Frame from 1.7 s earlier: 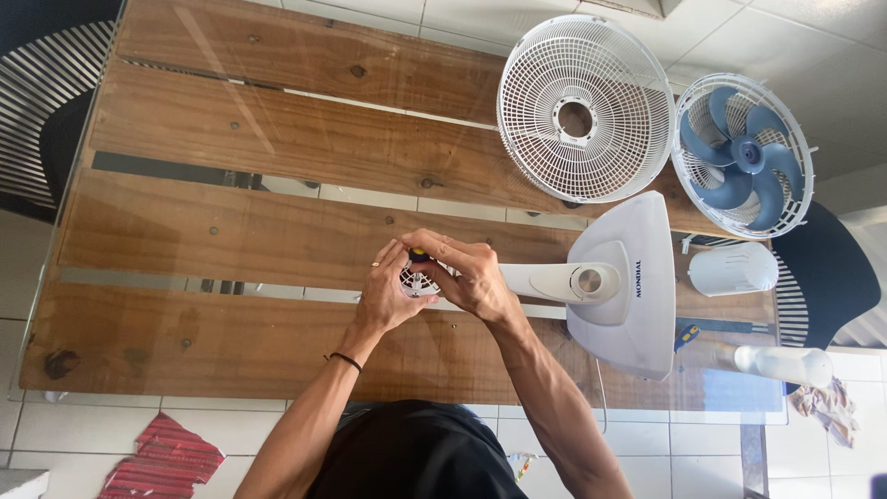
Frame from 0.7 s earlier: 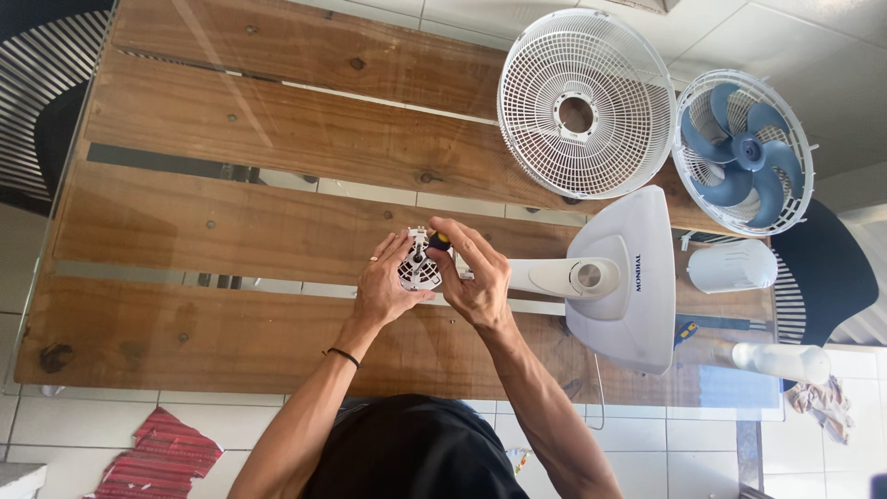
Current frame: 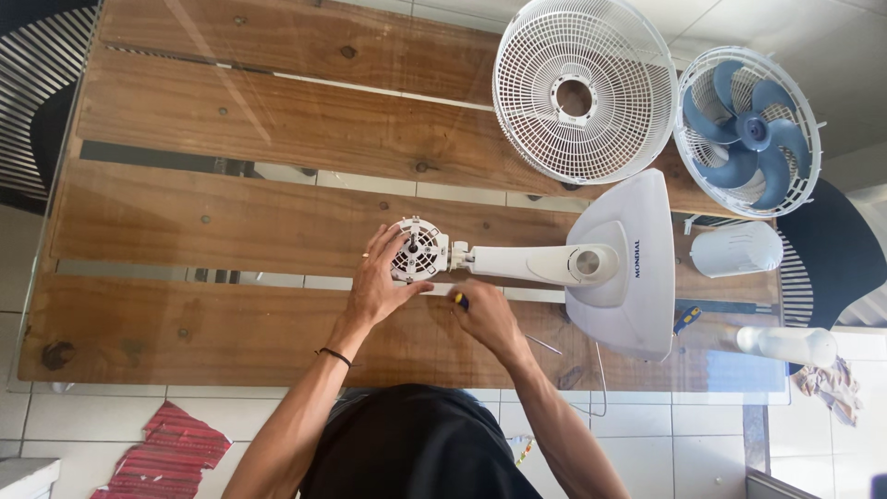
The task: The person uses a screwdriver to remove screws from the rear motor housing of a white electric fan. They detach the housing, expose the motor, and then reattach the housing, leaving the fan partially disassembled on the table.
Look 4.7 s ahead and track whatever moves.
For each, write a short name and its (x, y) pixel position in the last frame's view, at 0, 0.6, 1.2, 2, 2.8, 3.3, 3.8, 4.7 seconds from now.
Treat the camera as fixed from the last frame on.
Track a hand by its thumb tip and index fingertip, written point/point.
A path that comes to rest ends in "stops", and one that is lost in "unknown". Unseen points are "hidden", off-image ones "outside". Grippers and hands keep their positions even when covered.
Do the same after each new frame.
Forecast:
long blue and yellow screwdriver: (485, 313) (484, 333) (463, 241) (437, 256) (435, 257) (437, 253) (445, 210) (442, 208)
right hand: (448, 299)/(447, 295) (445, 319)/(444, 312) (439, 235)/(439, 231) (419, 258)/(411, 244) (421, 260)/(418, 246) (413, 255)/(418, 244) (423, 211)/(431, 181) (426, 201)/(437, 194)

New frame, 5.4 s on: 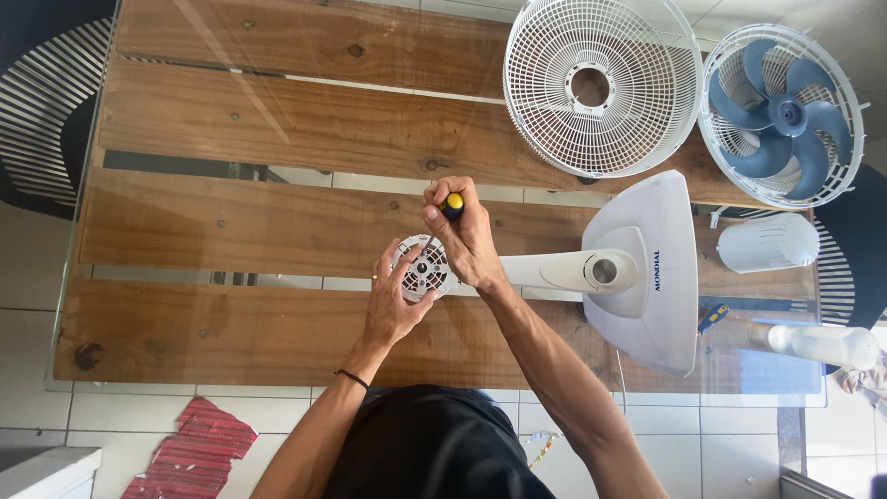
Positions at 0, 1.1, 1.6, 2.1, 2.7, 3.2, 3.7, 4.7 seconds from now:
long blue and yellow screwdriver: (446, 216) (423, 232) (429, 237) (422, 230) (418, 238) (416, 235) (423, 234) (428, 252)
right hand: (426, 212)/(436, 202) (413, 238)/(396, 194) (437, 241)/(407, 187) (424, 232)/(406, 190) (424, 232)/(400, 205) (418, 232)/(396, 200) (403, 247)/(407, 207) (434, 258)/(421, 235)

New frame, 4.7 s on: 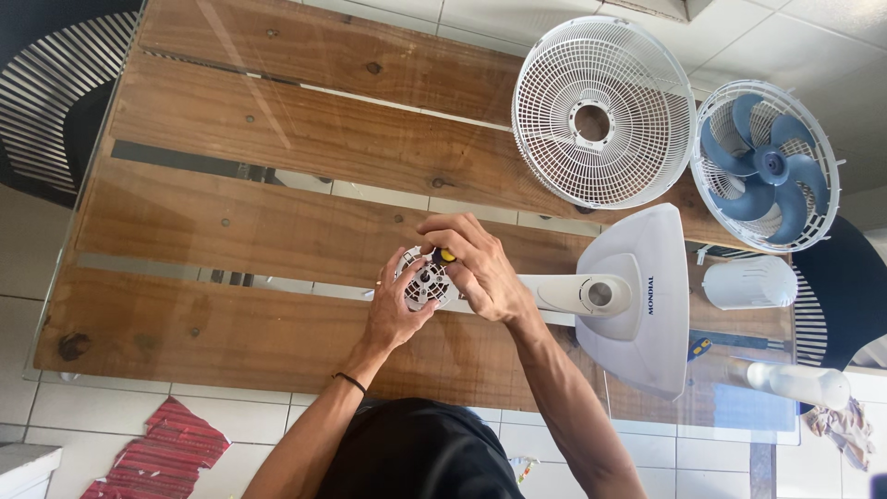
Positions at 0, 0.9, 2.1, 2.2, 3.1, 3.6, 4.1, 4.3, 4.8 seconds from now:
long blue and yellow screwdriver: (439, 259) (444, 254) (438, 252) (437, 252) (432, 247) (431, 251) (430, 249) stops
right hand: (443, 265)/(434, 243) (425, 265)/(436, 227) (444, 265)/(427, 227) (434, 262)/(428, 228) (414, 255)/(422, 221) (410, 263)/(417, 229) (425, 259)/(428, 230) (419, 255)/(435, 222) (438, 251)/(422, 222)

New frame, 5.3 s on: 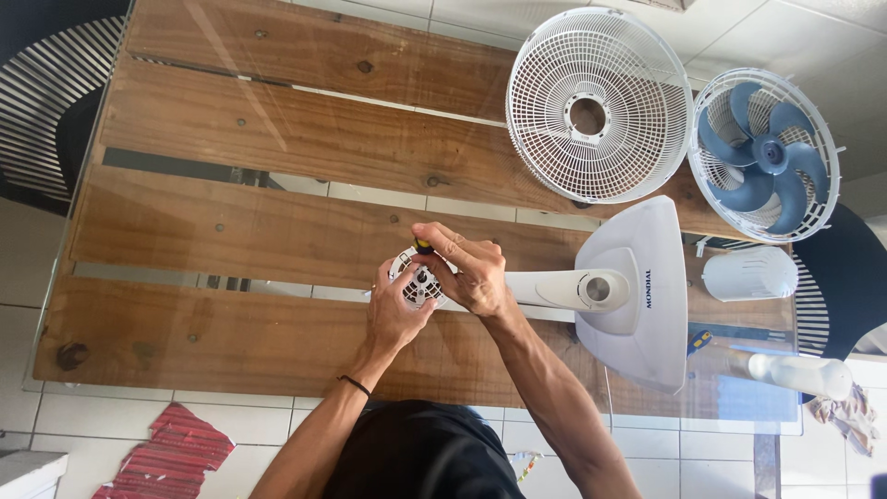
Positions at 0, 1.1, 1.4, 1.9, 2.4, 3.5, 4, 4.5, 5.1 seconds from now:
white fan body with base and motor: (559, 288) (562, 289) (547, 285) (557, 276) (569, 281) (614, 272) (614, 272) (588, 280) (568, 278)
long blue and yellow screwdriver: (423, 248) (465, 241) (559, 246) (562, 306) (730, 346) (672, 310) (694, 313) stops
left hand: (435, 303)/(417, 264) (434, 303)/(420, 259) (432, 296)/(419, 239) (495, 314)/(510, 263) (546, 310)/(568, 263) (606, 385)/(632, 338) (546, 372)/(564, 351) (484, 312)/(468, 284) (475, 288)/(478, 282)
right hand: (418, 255)/(420, 226) (461, 242)/(489, 215) (568, 270)/(609, 264) (563, 341)/(580, 348) (681, 390)/(712, 385) (633, 334)/(659, 324) (589, 382)/(596, 382) (527, 297)/(531, 251) (514, 292)/(509, 263)

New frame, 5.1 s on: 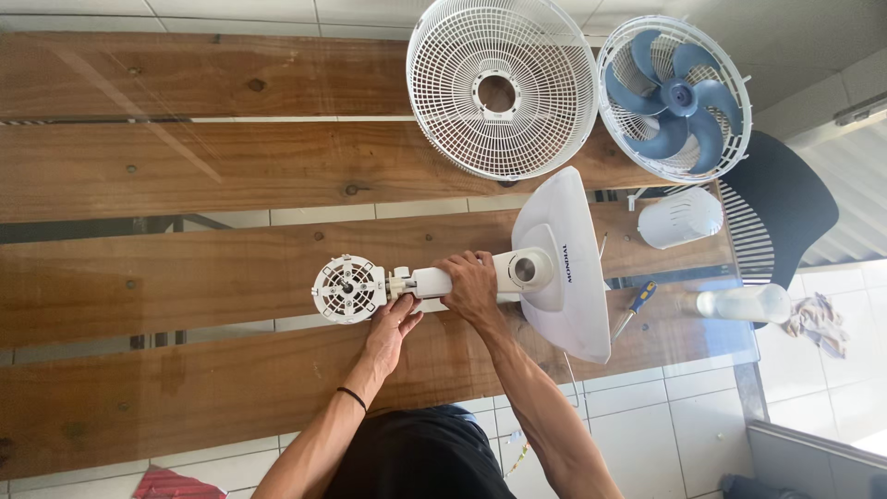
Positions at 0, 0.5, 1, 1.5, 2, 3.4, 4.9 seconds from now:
white fan body with base and motor: (488, 273) (493, 276) (490, 297) (467, 319) (456, 346) (452, 324) (452, 324)
white vented motor housing: (679, 218) (679, 218) (679, 218) (679, 218) (679, 218) (679, 218) (687, 240)
left hand: (408, 298)/(413, 291) (374, 326)/(379, 321) (370, 310)/(360, 296) (371, 282)/(331, 231) (448, 346)/(380, 209) (510, 449)/(494, 335) (669, 303)/(665, 258)
right hand: (447, 294)/(436, 267) (454, 293)/(446, 268) (443, 296)/(435, 272) (417, 282)/(440, 256) (432, 300)/(470, 275) (573, 428)/(572, 331) (665, 242)/(720, 230)

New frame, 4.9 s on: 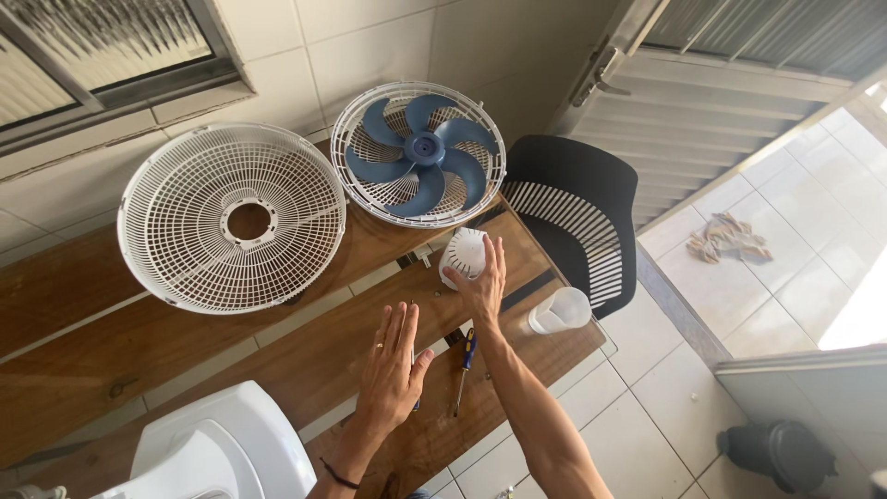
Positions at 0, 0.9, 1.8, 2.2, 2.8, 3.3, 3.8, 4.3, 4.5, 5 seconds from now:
white fan body with base and motor: (194, 464) (194, 464) (194, 464) outside outside outside outside outside outside outside
white vented motor housing: (467, 259) (296, 364) (59, 446) (65, 460) (68, 489) (68, 481) (65, 486) (74, 498) outside outside
left hand: (430, 350)/(410, 307) outside/(280, 466) outside outside outside outside outside outside outside outside
right hand: (447, 272)/(488, 237) (294, 439)/(380, 303) outside/(69, 337) (29, 417)/(95, 350) (64, 418)/(103, 377) (59, 415)/(109, 380) (48, 426)/(108, 379) (54, 445)/(114, 405) (80, 458)/(112, 391) outside/(130, 386)

